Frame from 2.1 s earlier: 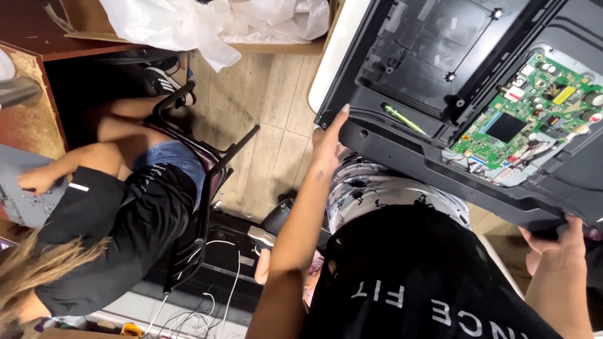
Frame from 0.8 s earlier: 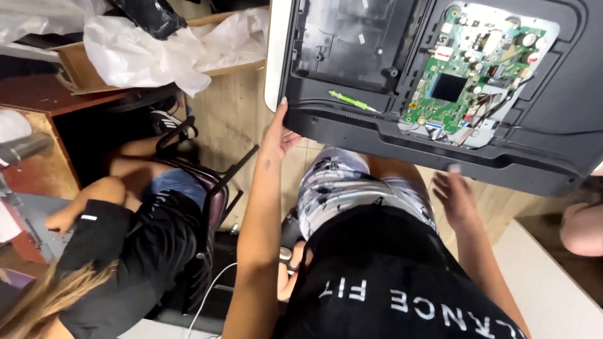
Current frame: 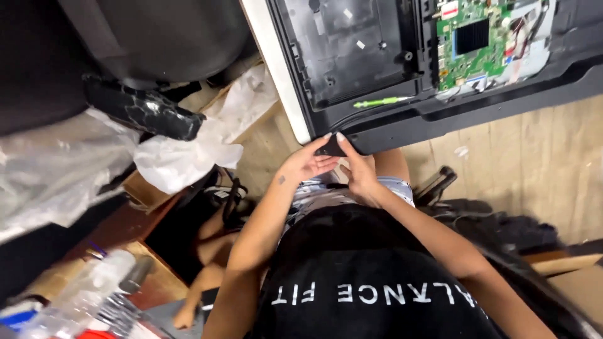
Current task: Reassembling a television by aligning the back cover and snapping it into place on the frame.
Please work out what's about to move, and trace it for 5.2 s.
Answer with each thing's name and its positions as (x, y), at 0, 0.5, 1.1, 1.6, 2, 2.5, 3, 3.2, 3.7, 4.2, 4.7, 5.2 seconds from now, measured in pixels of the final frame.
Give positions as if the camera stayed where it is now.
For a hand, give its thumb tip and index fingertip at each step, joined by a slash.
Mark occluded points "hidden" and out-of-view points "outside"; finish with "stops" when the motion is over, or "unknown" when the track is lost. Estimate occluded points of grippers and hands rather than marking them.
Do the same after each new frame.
long black plastic TV back cover strip: (466, 113) (450, 120) (441, 122) (451, 114) (431, 104) (423, 99) (458, 116) (462, 111) (451, 101) (453, 100) (455, 106) (436, 88)
left hand: (330, 135)/(329, 145) (325, 136)/(326, 150) (321, 137)/(321, 149) (323, 136)/(325, 156) (320, 136)/(316, 158) (313, 132)/(314, 158) (363, 170)/(363, 147) (379, 174)/(395, 138) (369, 156)/(372, 120) (371, 157)/(372, 120) (374, 158)/(376, 124) (355, 164)/(350, 130)
right hand: (333, 134)/(353, 143) (337, 128)/(353, 139) (341, 132)/(354, 144) (347, 143)/(369, 145) (338, 156)/(346, 148) (342, 164)/(353, 153) (392, 173)/(374, 151) (406, 148)/(388, 136) (410, 127)/(400, 120) (410, 128)/(399, 122) (416, 134)/(405, 128) (356, 137)/(337, 130)

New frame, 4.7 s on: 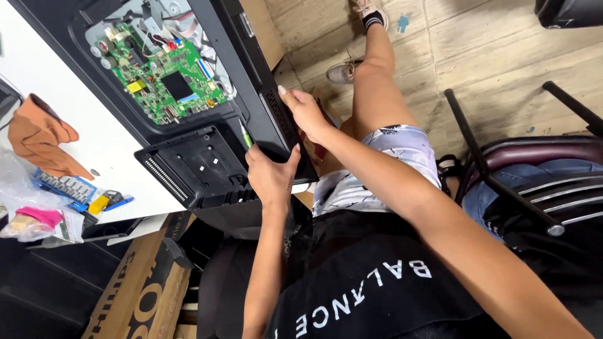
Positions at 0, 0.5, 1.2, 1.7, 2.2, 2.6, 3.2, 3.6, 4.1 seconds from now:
long black plastic TV back cover strip: (237, 45) (239, 48) (238, 45) (235, 38) (235, 39) (235, 33) (228, 22) (229, 19) outside
left hand: (295, 147)/(256, 148) (306, 159)/(269, 166) (306, 162)/(269, 167) (300, 127)/(244, 121) (280, 107)/(250, 118) (280, 108)/(248, 118) (253, 41)/(223, 61) (251, 40)/(221, 59) outside
right hand: (277, 85)/(273, 97) (299, 132)/(300, 141) (297, 130)/(299, 137) (268, 60)/(266, 68) (264, 56)/(262, 67) (254, 38)/(265, 44) (245, 23)/(250, 16) (248, 21)/(251, 16) (242, 14)/(240, 20)

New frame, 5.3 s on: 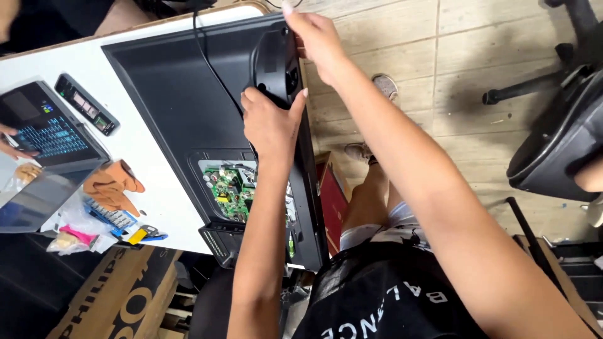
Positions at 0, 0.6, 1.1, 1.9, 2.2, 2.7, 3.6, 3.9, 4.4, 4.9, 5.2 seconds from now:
long black plastic TV back cover strip: (300, 165) (301, 157) (305, 160) (301, 171) (300, 170) (300, 170) (305, 186) (305, 184) (304, 186) (305, 191) (301, 186)
left hand: (306, 91)/(261, 99) (299, 98)/(261, 103) (302, 98)/(248, 94) (303, 115)/(264, 118) (300, 119)/(261, 116) (302, 121)/(264, 119) (324, 213)/(293, 203) (322, 214)/(295, 212) (319, 215)/(296, 213) (327, 250)/(299, 245) (328, 255)/(296, 249)
right hand: (284, 8)/(283, 28) (283, 17)/(286, 27) (293, 36)/(285, 44) (300, 82)/(294, 90) (299, 79)/(296, 100) (298, 82)/(292, 100) (310, 165)/(308, 168) (313, 159)/(307, 162) (314, 162)/(310, 168) (317, 211)/(315, 211) (316, 210)/(313, 211)

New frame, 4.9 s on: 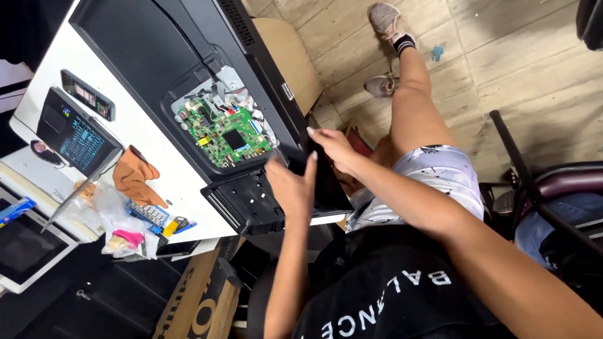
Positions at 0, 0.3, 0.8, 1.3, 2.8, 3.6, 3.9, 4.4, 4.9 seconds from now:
long black plastic TV back cover strip: (276, 96) (277, 100) (280, 97) (265, 88) (251, 108) (253, 107) (247, 111) (252, 110) (252, 103)
left hand: (317, 157)/(281, 157) (329, 174)/(293, 178) (329, 173)/(298, 178) (335, 194)/(310, 194) (317, 210)/(346, 187) (342, 200)/(313, 209) (339, 204)/(302, 212) (344, 196)/(302, 202) (343, 196)/(302, 203)
right hand: (308, 129)/(309, 134) (308, 130)/(309, 138) (306, 127)/(310, 134) (334, 159)/(331, 152) (293, 197)/(313, 177) (317, 219)/(312, 214) (312, 214)/(305, 210) (308, 214)/(306, 213) (313, 208)/(308, 211)

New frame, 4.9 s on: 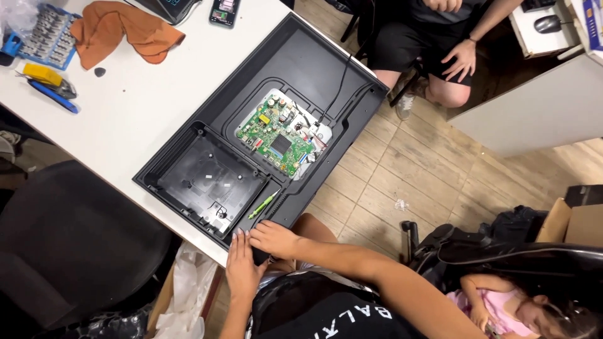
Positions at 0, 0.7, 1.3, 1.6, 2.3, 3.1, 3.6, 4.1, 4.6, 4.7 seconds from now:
long black plastic TV back cover strip: (328, 162) (328, 164) (332, 160) (331, 160) (331, 159) (337, 142) (331, 154) stops
left hand: (269, 262)/(246, 233) (269, 263)/(247, 235) (267, 265)/(249, 235) (267, 265)/(249, 234) (289, 233)/(275, 203) (321, 180)/(295, 169) (354, 145)/(344, 114) (369, 126)/(353, 105) stops
right hand: (258, 244)/(252, 242) (261, 246)/(253, 244) (276, 253)/(255, 242) (269, 251)/(254, 239) (345, 223)/(351, 225) (392, 107)/(394, 111) (382, 70)/(376, 96) (364, 88)/(372, 100) (366, 86)/(377, 99) (371, 83)/(380, 99)

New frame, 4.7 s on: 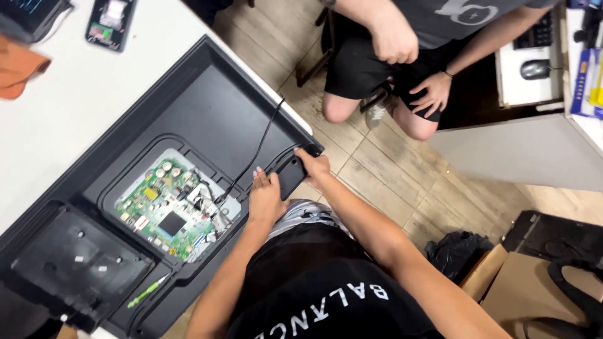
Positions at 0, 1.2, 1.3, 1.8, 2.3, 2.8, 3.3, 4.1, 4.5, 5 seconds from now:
left hand: (285, 201)/(270, 181) (132, 317)/(161, 322) (132, 313)/(158, 319) (135, 313)/(159, 317) (140, 311)/(155, 313) (138, 314)/(163, 310) (145, 311)/(150, 309) (188, 299)/(169, 285) (194, 301)/(171, 292) (192, 302)/(172, 293)
right hand: (295, 149)/(312, 159) (296, 153)/(311, 161) (296, 152)/(310, 161) (294, 153)/(309, 162) (295, 154)/(314, 159) (285, 155)/(298, 162) (291, 157)/(303, 161) (293, 198)/(265, 186) stops

